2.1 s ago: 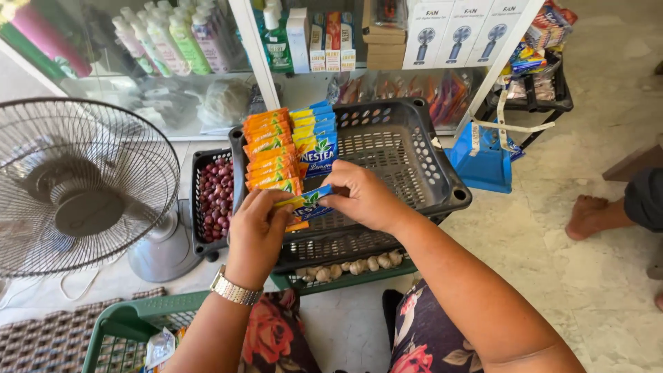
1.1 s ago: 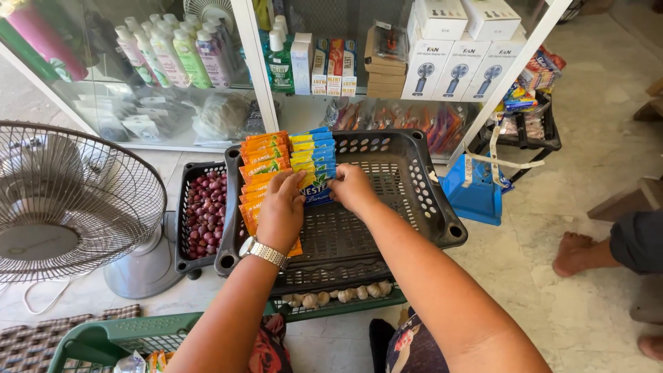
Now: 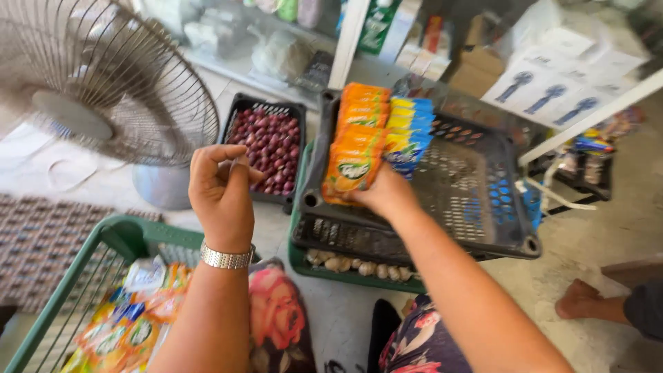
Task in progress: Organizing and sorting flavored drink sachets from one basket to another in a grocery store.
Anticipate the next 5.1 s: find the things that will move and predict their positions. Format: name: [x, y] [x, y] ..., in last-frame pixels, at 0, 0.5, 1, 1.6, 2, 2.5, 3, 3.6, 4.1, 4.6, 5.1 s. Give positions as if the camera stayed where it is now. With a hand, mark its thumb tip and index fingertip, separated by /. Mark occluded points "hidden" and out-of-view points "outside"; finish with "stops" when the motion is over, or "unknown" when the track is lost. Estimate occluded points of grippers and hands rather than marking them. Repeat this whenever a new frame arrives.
orange Tang sachet: hidden hidden hidden [168, 274] [179, 290] [212, 236] [329, 186] [374, 162] [358, 175] stops
left hand: [243, 160]/[243, 153] [147, 303]/[150, 296] [178, 298]/[181, 288] [177, 296]/[171, 288] [144, 308]/[147, 304] [189, 271]/[190, 260] [306, 206]/[301, 183] [352, 159]/[354, 150] [341, 166]/[339, 161] [333, 169]/[337, 150] [332, 171]/[339, 158]
right hand: [347, 195]/[366, 162] [373, 198]/[401, 172] [220, 297]/[229, 254] [199, 271]/[202, 260] [207, 260]/[215, 249] [202, 273]/[219, 230] [345, 196]/[332, 186] [391, 166]/[394, 159] [371, 180]/[372, 176] [360, 181]/[369, 167] [349, 193]/[359, 164]

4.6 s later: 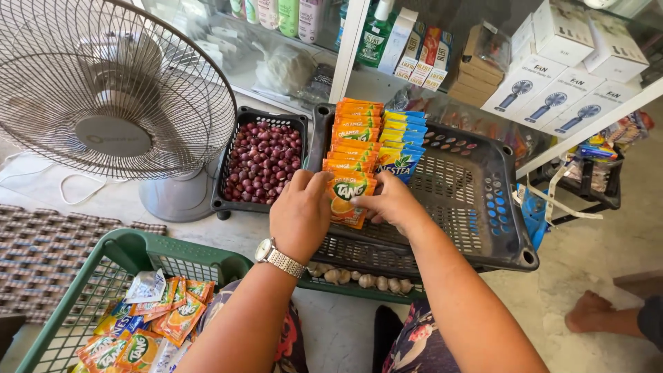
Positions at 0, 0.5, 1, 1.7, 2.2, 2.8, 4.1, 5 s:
orange Tang sachet: [349, 195] [350, 196] [348, 189] [344, 190] [351, 182] stops
orange Tang sachet: [141, 351] [141, 351] [141, 351] [141, 351] [141, 351] [141, 351] [173, 295] [287, 242]
left hand: [325, 192]/[329, 174] [324, 195]/[331, 182] [322, 196]/[327, 181] [323, 193]/[330, 180] [285, 187]/[286, 174] [140, 325]/[140, 316] [157, 301]/[158, 289] [271, 243]/[270, 233]
right hand: [354, 201]/[363, 185] [343, 212]/[353, 182] [345, 206]/[368, 170] [353, 192]/[376, 155] [375, 187]/[396, 151] [197, 257]/[190, 245] [195, 298]/[190, 266] [310, 242]/[311, 238]

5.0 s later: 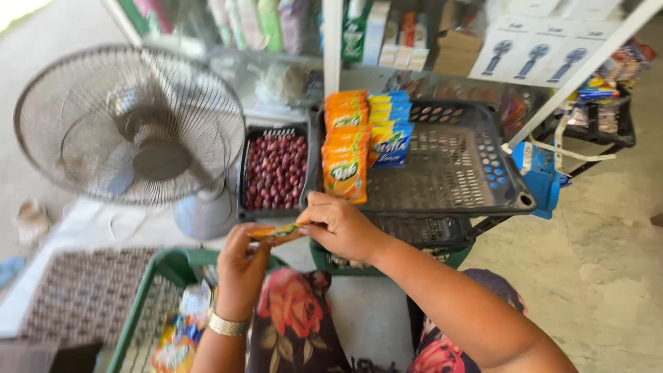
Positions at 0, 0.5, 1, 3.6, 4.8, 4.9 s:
orange Tang sachet: [278, 232] [329, 185] [340, 187] [350, 174] stops
left hand: [269, 238]/[267, 229] [316, 188]/[317, 181] [318, 186]/[319, 178] [287, 181]/[290, 168] [233, 312]/[231, 294] [230, 312]/[230, 295]
right hand: [300, 229]/[301, 226] [359, 186]/[360, 182] [358, 180]/[360, 178] [334, 357]/outside [235, 288]/[246, 276] [237, 286]/[248, 274]

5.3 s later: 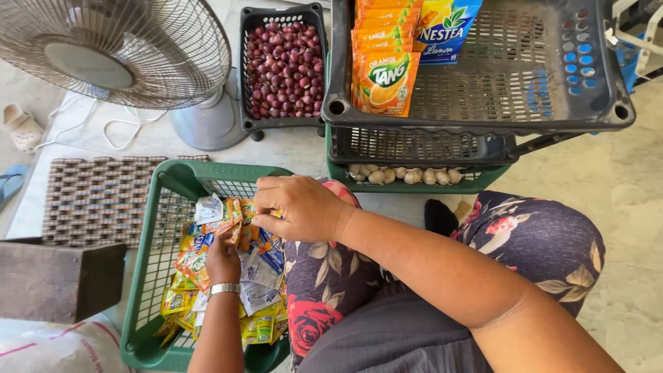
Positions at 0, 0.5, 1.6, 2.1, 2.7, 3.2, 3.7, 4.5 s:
orange Tang sachet: [230, 228] [242, 192] [406, 66] [400, 94] [392, 83] [390, 81] [390, 83] [397, 76]
left hand: [230, 248]/[230, 236] [229, 217]/[219, 212] [392, 86]/[386, 79] [378, 90]/[383, 61] [372, 111]/[379, 92] [370, 114]/[377, 92] [364, 115]/[371, 95] [275, 138]/[273, 121]
right hand: [255, 223]/[268, 216] [259, 207]/[267, 183] [452, 36]/[449, 37] [429, 86]/[429, 88] [410, 78]/[433, 44] [399, 89]/[408, 58] [405, 70]/[412, 31] [374, 110]/[373, 83]

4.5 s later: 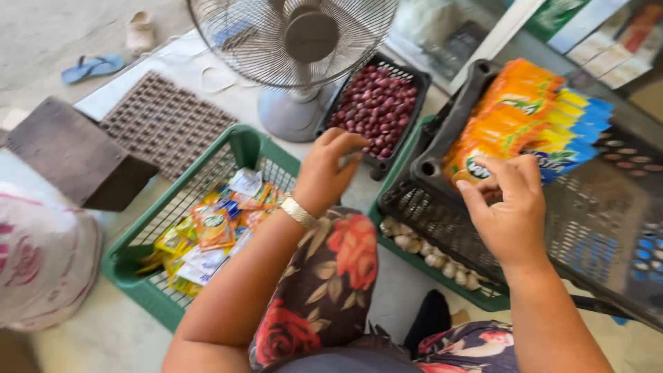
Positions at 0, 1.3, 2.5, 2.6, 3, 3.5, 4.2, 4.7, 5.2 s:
orange Tang sachet: [214, 227] [214, 227] [288, 164] [289, 164] [267, 192] [274, 196] [402, 172] [510, 165] [493, 162]
left hand: [358, 159]/[366, 145] [233, 240]/[229, 238] [282, 205]/[286, 200] [269, 197]/[265, 187] [257, 193]/[259, 190] [252, 189]/[259, 187] [378, 165]/[375, 160] [491, 151]/[496, 144] [480, 158]/[501, 129]
right hand: [458, 184]/[472, 164] [264, 209]/[268, 199] [296, 169]/[289, 157] [299, 169]/[289, 157] [272, 186]/[267, 179] [278, 178]/[275, 178] [434, 183]/[439, 179] [529, 176]/[539, 175] [500, 172]/[502, 163]

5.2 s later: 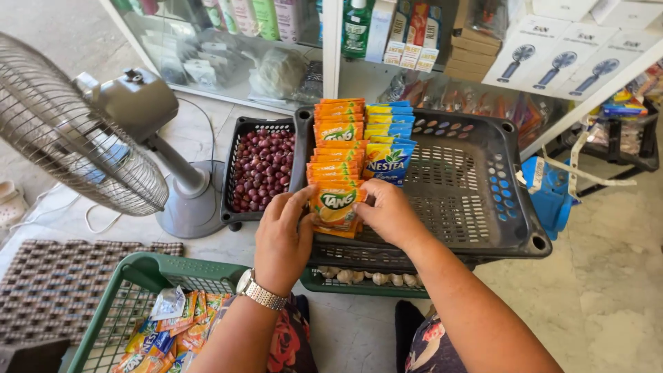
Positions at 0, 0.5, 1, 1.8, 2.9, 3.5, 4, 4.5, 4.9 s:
orange Tang sachet: [337, 205] [335, 209] [321, 217] [325, 214] [325, 214] [325, 214] [325, 214] hidden hidden
orange Tang sachet: hidden outside outside hidden [148, 345] [203, 259] [358, 239] [309, 257] [285, 257]
left hand: [310, 215]/[311, 186] [293, 226]/[298, 211] [285, 241]/[290, 226] [146, 333]/[148, 325] [151, 363]/[155, 352] [210, 242]/[216, 228] [318, 242]/[322, 228] [310, 231]/[308, 222] [312, 236]/[310, 223]
right hand: [353, 206]/[352, 198] [347, 213]/[356, 187] [350, 213]/[352, 193] [369, 218]/[375, 173] [391, 195]/[397, 189] [329, 231]/[311, 227] [386, 199]/[378, 194] [347, 238]/[351, 232] [333, 232]/[327, 218]

